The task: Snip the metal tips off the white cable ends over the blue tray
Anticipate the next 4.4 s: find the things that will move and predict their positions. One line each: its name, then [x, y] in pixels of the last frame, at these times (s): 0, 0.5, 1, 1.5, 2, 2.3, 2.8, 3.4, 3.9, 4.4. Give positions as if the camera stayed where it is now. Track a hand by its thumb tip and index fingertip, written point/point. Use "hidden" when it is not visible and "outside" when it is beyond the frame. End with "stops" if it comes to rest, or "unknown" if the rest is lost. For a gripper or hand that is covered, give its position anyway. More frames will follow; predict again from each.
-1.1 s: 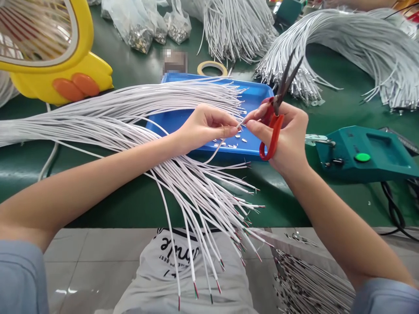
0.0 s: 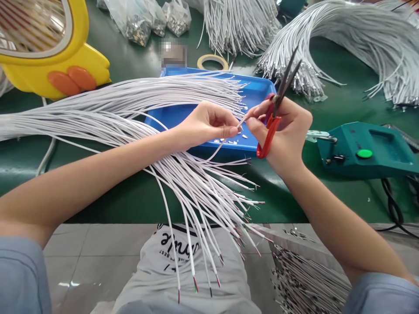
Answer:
red-handled scissors: [274, 106] [273, 107] [273, 108] [272, 103] [300, 88] [303, 87] [306, 85] [312, 84] [279, 101] [282, 104]
white cable: [215, 153] [214, 153] [216, 153] [217, 152] [176, 141] [175, 165] hidden hidden hidden hidden
white cable: hidden hidden hidden hidden hidden hidden [157, 107] [236, 161] [214, 151] [216, 152]
left hand: [245, 135]/[238, 136] [244, 136]/[229, 133] [244, 135]/[234, 134] [243, 133]/[242, 136] [252, 174]/[250, 176] [257, 222]/[236, 211] [210, 111]/[207, 115] [264, 175]/[269, 176] [251, 122]/[240, 127] [247, 128]/[245, 128]
right hand: [247, 121]/[255, 120] [243, 122]/[249, 121] [243, 123]/[256, 123] [246, 119]/[255, 118] [273, 100]/[276, 101] [277, 95]/[280, 98] [280, 93]/[285, 97] [284, 93]/[286, 97] [249, 116]/[254, 113] [249, 116]/[257, 113]

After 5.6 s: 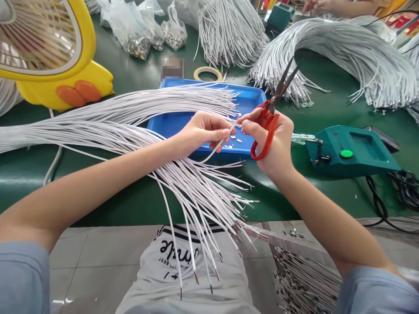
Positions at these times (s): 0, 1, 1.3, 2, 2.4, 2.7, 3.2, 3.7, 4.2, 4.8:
red-handled scissors: [272, 108] [266, 113] [259, 114] [257, 116] [257, 116] [259, 115] [264, 112] [263, 112] [261, 114] [247, 117]
left hand: [238, 132]/[235, 137] [239, 141]/[230, 139] [239, 146]/[227, 140] [237, 148]/[226, 139] [234, 142]/[228, 141] [234, 138]/[228, 140] [239, 135]/[230, 140] [236, 143]/[230, 140] [238, 140]/[230, 138] [230, 120]/[229, 125]
right hand: [243, 121]/[247, 124] [237, 128]/[248, 128] [231, 131]/[245, 128] [230, 131]/[243, 128] [230, 133]/[245, 131] [233, 130]/[246, 130] stops

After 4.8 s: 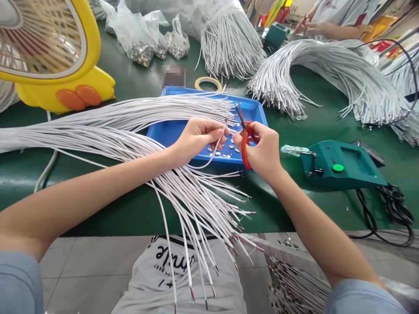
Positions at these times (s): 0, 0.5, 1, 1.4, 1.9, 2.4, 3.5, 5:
red-handled scissors: [245, 129] [236, 134] [263, 125] [277, 128] [274, 127] [272, 137] [273, 132] [259, 128]
left hand: [229, 132]/[228, 136] [227, 127]/[224, 134] [234, 141]/[233, 146] [236, 144]/[233, 151] [235, 141]/[233, 149] [235, 140]/[232, 147] [232, 136]/[233, 144] [237, 146]/[228, 148]
right hand: [232, 138]/[241, 138] [228, 143]/[237, 142] [238, 136]/[246, 137] [246, 136]/[254, 139] [248, 138]/[251, 141] [246, 142]/[249, 145] [247, 138]/[251, 142] [233, 140]/[243, 142]

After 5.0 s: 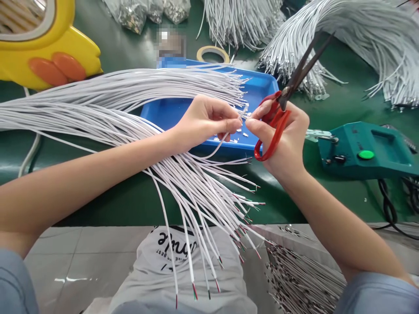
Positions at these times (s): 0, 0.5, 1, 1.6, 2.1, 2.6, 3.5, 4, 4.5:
red-handled scissors: [283, 101] [254, 111] [247, 114] [247, 116] [269, 104] [286, 101] [283, 109] [292, 96] [291, 97]
left hand: [252, 126]/[239, 129] [234, 99]/[235, 110] [238, 102]/[232, 116] [243, 106]/[235, 118] [237, 99]/[238, 108] [251, 132]/[244, 132] [249, 132]/[235, 130] [253, 131]/[241, 135] [250, 124]/[238, 127]
right hand: [246, 118]/[259, 122] [242, 123]/[250, 122] [239, 127]/[245, 122] [237, 129]/[245, 128] [245, 113]/[260, 119] [246, 119]/[258, 117] [246, 123]/[257, 126] [249, 120]/[261, 119] [249, 115]/[262, 117]

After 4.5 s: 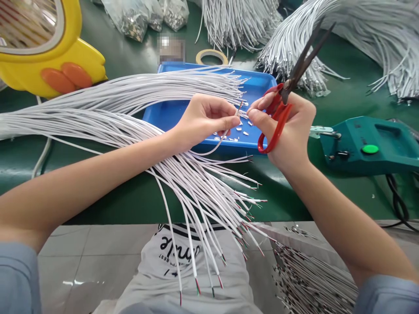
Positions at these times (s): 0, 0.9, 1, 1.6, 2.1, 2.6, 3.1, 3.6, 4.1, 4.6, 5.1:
red-handled scissors: [285, 93] [294, 81] [295, 84] [308, 79] [305, 81] [280, 92] [280, 96] [278, 96] [282, 93] [266, 105] [267, 103]
white cable: hidden hidden hidden [174, 68] [217, 156] [211, 148] [211, 147] [209, 148] [208, 146] [207, 148] [203, 148]
left hand: [247, 122]/[236, 125] [218, 128]/[220, 133] [194, 100]/[194, 105] [179, 80]/[175, 91] [283, 183]/[259, 188] [247, 123]/[242, 129] [248, 125]/[240, 132] [248, 129]/[236, 131] [240, 116]/[240, 121] [248, 129]/[232, 128] [247, 136]/[229, 130]
right hand: [246, 113]/[258, 114] [266, 91]/[273, 94] [268, 92]/[275, 93] [280, 83]/[282, 91] [280, 85]/[280, 92] [250, 108]/[255, 105] [245, 118]/[252, 114] [243, 116]/[251, 115] [252, 107]/[255, 112] [235, 117]/[248, 120] [235, 119]/[248, 121]

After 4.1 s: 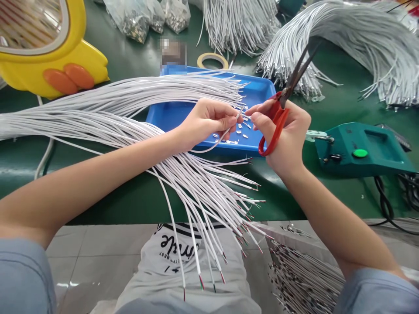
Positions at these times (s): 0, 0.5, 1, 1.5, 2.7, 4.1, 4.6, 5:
red-handled scissors: [282, 101] [267, 111] [268, 110] [253, 116] [244, 120] [284, 102] [278, 108] [277, 108]
left hand: [242, 121]/[242, 125] [250, 134]/[234, 132] [249, 140]/[231, 133] [237, 111]/[235, 116] [231, 113]/[238, 115] [250, 133]/[238, 140] [247, 136]/[238, 137] [245, 139]/[237, 135]
right hand: [253, 112]/[256, 117] [238, 122]/[250, 125] [238, 123]/[250, 126] [235, 125]/[247, 123] [236, 130]/[247, 134] [246, 123]/[251, 112] [244, 122]/[249, 115] [243, 125]/[249, 124]

